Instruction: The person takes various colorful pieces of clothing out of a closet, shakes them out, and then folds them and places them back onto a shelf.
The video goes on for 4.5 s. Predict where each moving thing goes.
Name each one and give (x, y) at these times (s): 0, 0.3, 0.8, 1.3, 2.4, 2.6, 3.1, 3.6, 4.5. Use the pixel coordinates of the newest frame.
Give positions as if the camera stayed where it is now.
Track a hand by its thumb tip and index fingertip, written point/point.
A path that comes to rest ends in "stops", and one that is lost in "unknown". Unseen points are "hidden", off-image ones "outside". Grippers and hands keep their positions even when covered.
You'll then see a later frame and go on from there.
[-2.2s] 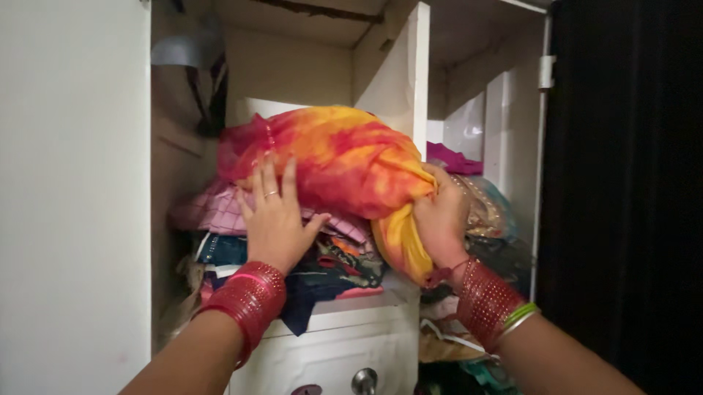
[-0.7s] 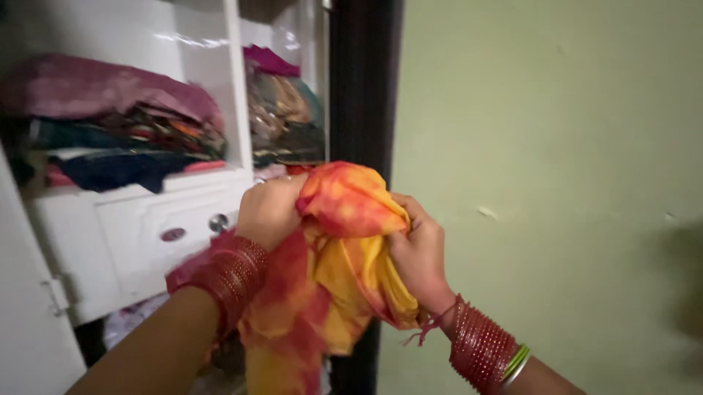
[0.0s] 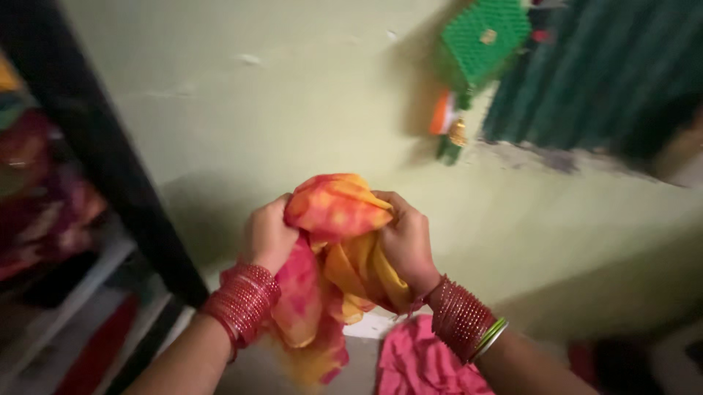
yellow and red tie-dye cloth: (330, 258) (407, 282) (485, 328) (493, 341) (494, 332) (494, 332) (494, 332) (494, 332) hidden
left hand: (295, 217)/(300, 200) (387, 237)/(389, 230) (469, 281)/(470, 279) (482, 296)/(481, 295) (505, 285)/(504, 278) (520, 276)/(521, 270) (506, 215)/(505, 210) (389, 188)/(387, 182) outside
right hand: (378, 219)/(368, 196) (463, 253)/(452, 224) (540, 312)/(536, 285) (545, 324)/(541, 300) (545, 305)/(546, 291) (541, 286)/(540, 275) (525, 218)/(525, 206) (406, 192)/(403, 178) (26, 202)/(12, 187)

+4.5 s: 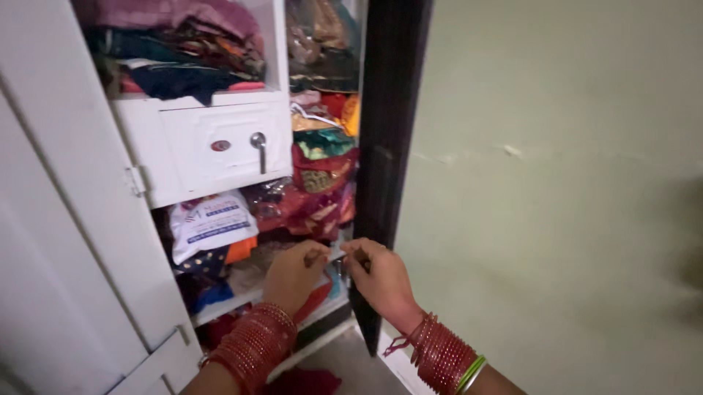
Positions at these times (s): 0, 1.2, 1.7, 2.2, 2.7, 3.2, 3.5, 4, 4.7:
left hand: (325, 259)/(325, 250) (192, 76)/(186, 67) (155, 45)/(132, 26) (135, 23)/(106, 2) (125, 10)/outside (125, 12)/(113, 3) outside outside (130, 4)/outside
right hand: (348, 259)/(346, 246) (227, 82)/(224, 69) (193, 33)/(191, 20) outside outside outside outside outside (153, 25)/outside

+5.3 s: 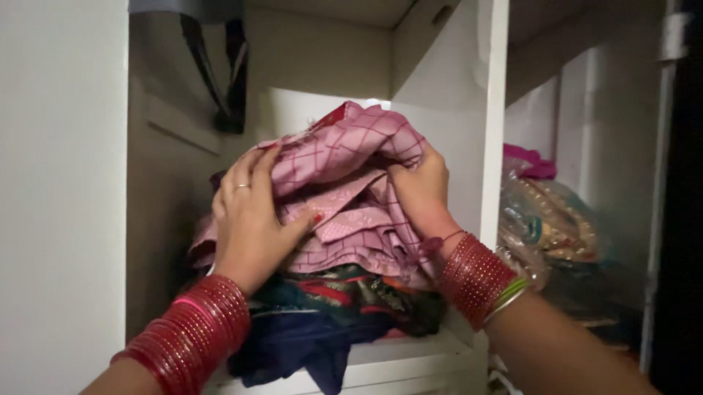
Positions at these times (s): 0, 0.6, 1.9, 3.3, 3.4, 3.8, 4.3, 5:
pink checked cloth: (335, 192) (358, 186) outside hidden hidden hidden hidden hidden
left hand: (313, 213)/(275, 147) (337, 185)/(324, 138) (470, 374)/(492, 334) unknown
right hand: (394, 164)/(394, 144) (464, 130)/(473, 107) outside unknown

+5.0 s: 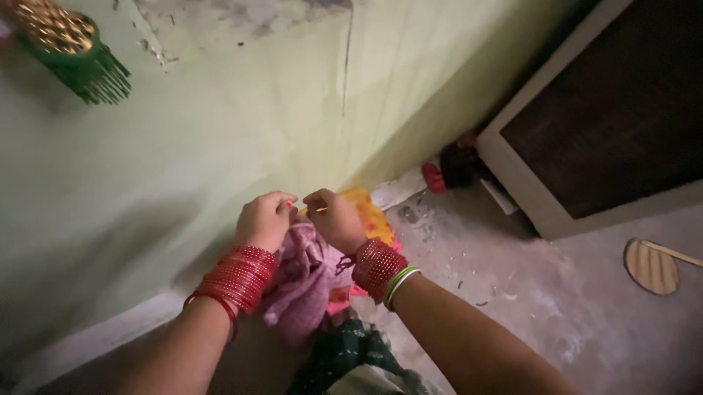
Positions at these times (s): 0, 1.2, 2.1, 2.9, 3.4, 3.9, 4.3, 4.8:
left hand: (286, 204)/(292, 199) outside unknown
right hand: (309, 213)/(309, 202) outside unknown

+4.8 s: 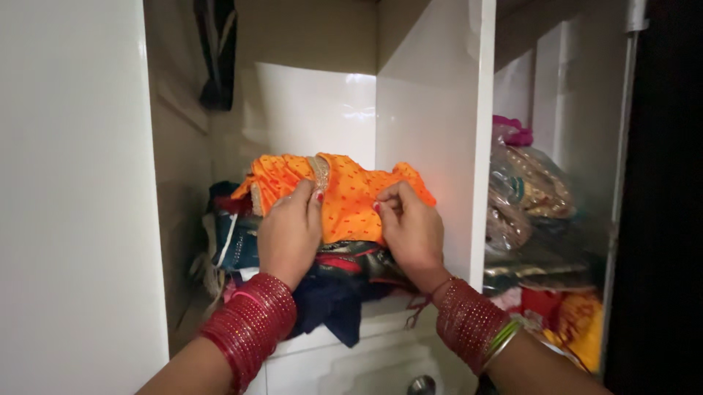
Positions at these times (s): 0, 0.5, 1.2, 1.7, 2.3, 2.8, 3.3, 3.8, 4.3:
orange dotted cloth: (338, 197) (334, 198) (303, 247) outside hidden hidden hidden hidden hidden
left hand: (317, 197)/(312, 190) (330, 198)/(327, 192) (391, 225)/(388, 217) (452, 289)/(447, 287) unknown
right hand: (381, 203)/(386, 199) (405, 218)/(409, 212) (480, 265)/(485, 255) (567, 344)/(570, 343) unknown

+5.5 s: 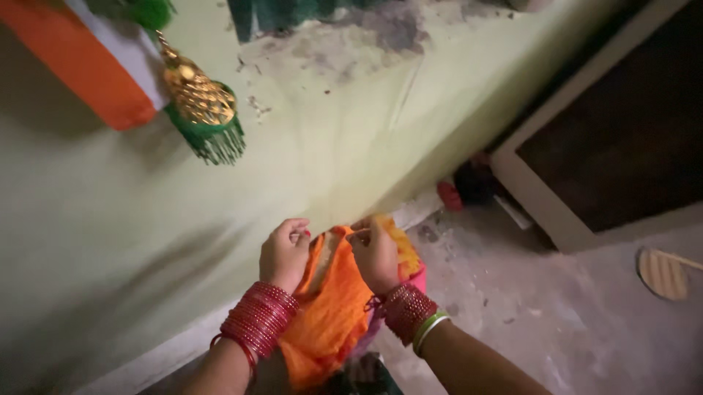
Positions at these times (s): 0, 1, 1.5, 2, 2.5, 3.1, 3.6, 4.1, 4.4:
left hand: (306, 232)/(306, 224) outside unknown
right hand: (352, 237)/(357, 229) outside unknown

